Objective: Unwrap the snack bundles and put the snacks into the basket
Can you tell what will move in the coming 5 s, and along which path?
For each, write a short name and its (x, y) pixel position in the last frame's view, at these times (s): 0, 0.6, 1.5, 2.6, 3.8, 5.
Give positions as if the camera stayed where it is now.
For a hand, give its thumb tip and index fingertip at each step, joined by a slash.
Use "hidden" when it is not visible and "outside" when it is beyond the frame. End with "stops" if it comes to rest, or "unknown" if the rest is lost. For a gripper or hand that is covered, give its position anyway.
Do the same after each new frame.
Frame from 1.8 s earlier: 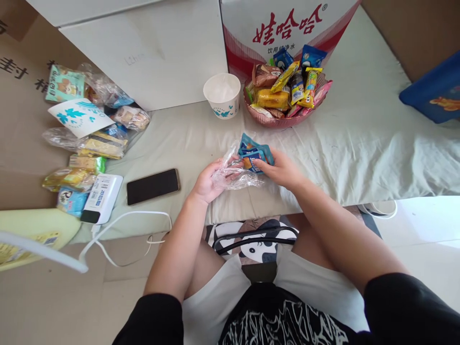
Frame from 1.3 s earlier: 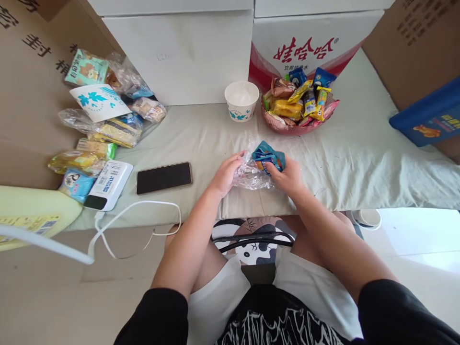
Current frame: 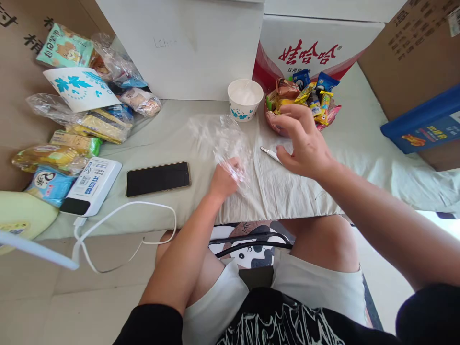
clear plastic wrap: (221, 144) (266, 173) (261, 169) (243, 158) (249, 170) (250, 180)
left hand: (245, 171)/(239, 174) (237, 160)/(234, 168) (241, 166)/(237, 167) (214, 153)/(208, 157) (202, 165)/(201, 178) (212, 170)/(214, 161)
right hand: (275, 141)/(266, 113) (288, 173)/(291, 167) (292, 163)/(293, 150) (277, 170)/(273, 169) (293, 163)/(286, 173) (291, 185)/(280, 170)

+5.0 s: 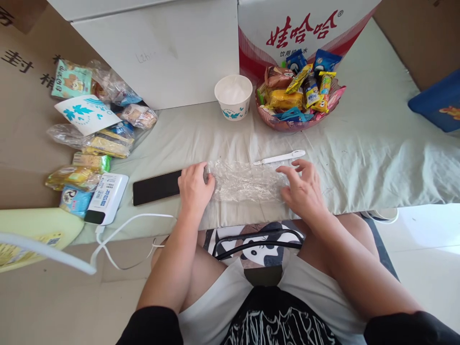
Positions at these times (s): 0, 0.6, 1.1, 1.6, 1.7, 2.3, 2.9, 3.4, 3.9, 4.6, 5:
clear plastic wrap: (246, 182) (245, 186) (249, 199) (254, 212) (254, 208) (259, 185) (249, 183) (251, 183) (253, 191) (247, 180) (248, 172)
left hand: (208, 175)/(209, 166) (215, 179)/(213, 165) (223, 195)/(226, 171) (238, 198)/(239, 173) (238, 193)/(236, 169) (199, 153)/(214, 149) (240, 184)/(241, 167) (240, 177)/(239, 161) (240, 180)/(239, 182) (230, 176)/(225, 163) (238, 177)/(231, 173)
right hand: (290, 185)/(277, 169) (269, 184)/(266, 179) (261, 197)/(250, 168) (254, 204)/(244, 184) (254, 196)/(249, 181) (260, 181)/(264, 182) (255, 173)/(256, 166) (266, 175)/(258, 169) (268, 174)/(267, 178) (260, 172)/(266, 150) (259, 173)/(261, 162)

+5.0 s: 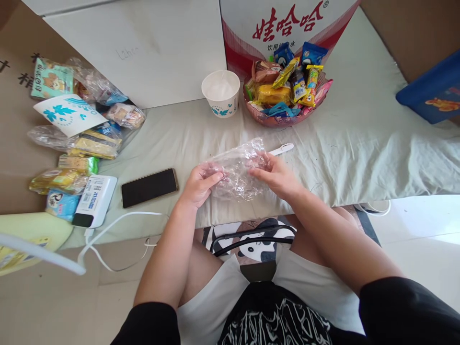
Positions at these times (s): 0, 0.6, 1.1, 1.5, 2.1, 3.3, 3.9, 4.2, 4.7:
clear plastic wrap: (237, 171) (236, 180) (239, 175) (235, 170) (239, 175) hidden hidden hidden hidden
small white paper cup with teal leaves: (221, 93) (221, 93) (221, 93) (221, 93) (221, 93) (221, 93) (221, 93) (219, 93) (342, 58)
pink basket of snacks: (286, 91) (286, 91) (286, 91) (286, 91) (286, 91) (286, 91) (285, 92) (326, 96) (425, 96)
left hand: (226, 175)/(221, 172) (220, 177)/(217, 171) (223, 173)/(220, 174) (219, 174)/(210, 161) (236, 170)/(236, 175) (225, 169)/(221, 179) (214, 145)/(209, 140) (224, 109)/(217, 101) (326, 78)/(329, 63)
right hand: (247, 171)/(250, 160) (251, 171)/(249, 170) (251, 165)/(259, 173) (247, 168)/(254, 163) (241, 177)/(245, 168) (203, 87)/(213, 95) (280, 123)/(279, 125) (323, 131)/(322, 133) (392, 153)/(389, 155)

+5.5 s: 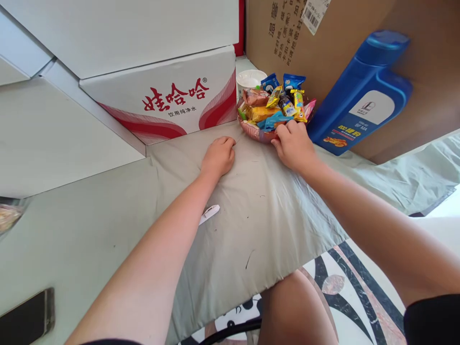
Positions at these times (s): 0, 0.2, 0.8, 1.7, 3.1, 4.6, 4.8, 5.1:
pink basket of snacks: (275, 112) (272, 103) (261, 83) (252, 96) stops
clear plastic bowl: hidden hidden hidden hidden outside hidden outside (61, 260)
green and yellow snack bundle: outside outside outside outside outside hidden outside (14, 262)
left hand: (230, 150)/(236, 146) (230, 150)/(236, 147) (230, 153)/(237, 150) (91, 277)/(109, 282) outside outside outside outside
right hand: (273, 141)/(274, 136) (272, 130)/(273, 124) (247, 100)/(260, 96) (255, 220)/(242, 211) outside unknown

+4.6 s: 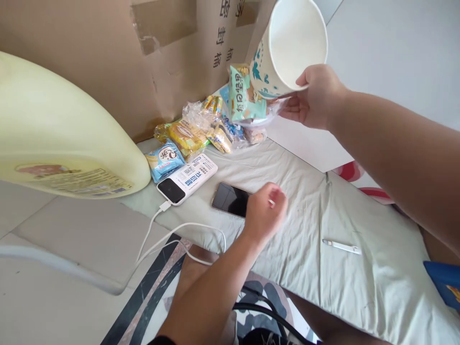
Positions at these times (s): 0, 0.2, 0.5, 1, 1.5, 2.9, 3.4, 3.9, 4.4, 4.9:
large white paper cup with teal leaves: hidden (329, 99) (351, 175) (359, 220) (358, 214) stops
clear plastic bowl: hidden (285, 150) (298, 187) (294, 182) (300, 179) outside (393, 218) stops
green and yellow snack bundle: hidden (281, 137) (345, 194) (397, 208) (423, 212) (329, 193) (338, 196) (316, 195) outside outside
blue, white and red snack bundle: hidden hidden (280, 163) (279, 161) (287, 168) (314, 173) stops
left hand: (282, 195)/(283, 199) (268, 183)/(259, 174) (297, 199)/(285, 179) (299, 199)/(288, 176) (309, 203)/(296, 181) (292, 189)/(282, 166) (281, 188)/(289, 170) (297, 196)/(292, 177) (358, 246)/(341, 221) (348, 237)/(331, 212)

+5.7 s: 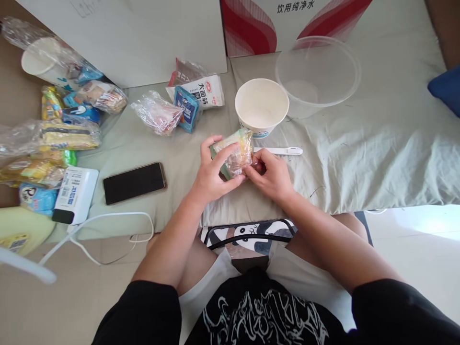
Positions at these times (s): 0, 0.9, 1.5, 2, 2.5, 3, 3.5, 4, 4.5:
green and yellow snack bundle: (233, 153) (216, 140) (214, 137) (208, 144) (243, 169) (236, 160) (237, 164) (248, 178) (248, 180)
white utility knife: (280, 150) (239, 163) (240, 155) (260, 150) (267, 152) stops
left hand: (246, 179)/(236, 148) (225, 155)/(205, 138) (221, 150)/(198, 133) (209, 147)/(190, 144) (221, 161)/(215, 142) (207, 159)/(205, 142) (213, 176)/(217, 161) (210, 185)/(209, 190) (224, 182)/(230, 171)
right hand: (244, 167)/(256, 168) (245, 171)/(238, 169) (242, 164)/(238, 170) (264, 156)/(261, 151) (262, 172)/(250, 143) (270, 166)/(261, 148) (261, 196)/(253, 200) (283, 180)/(276, 183) (268, 190)/(254, 167)

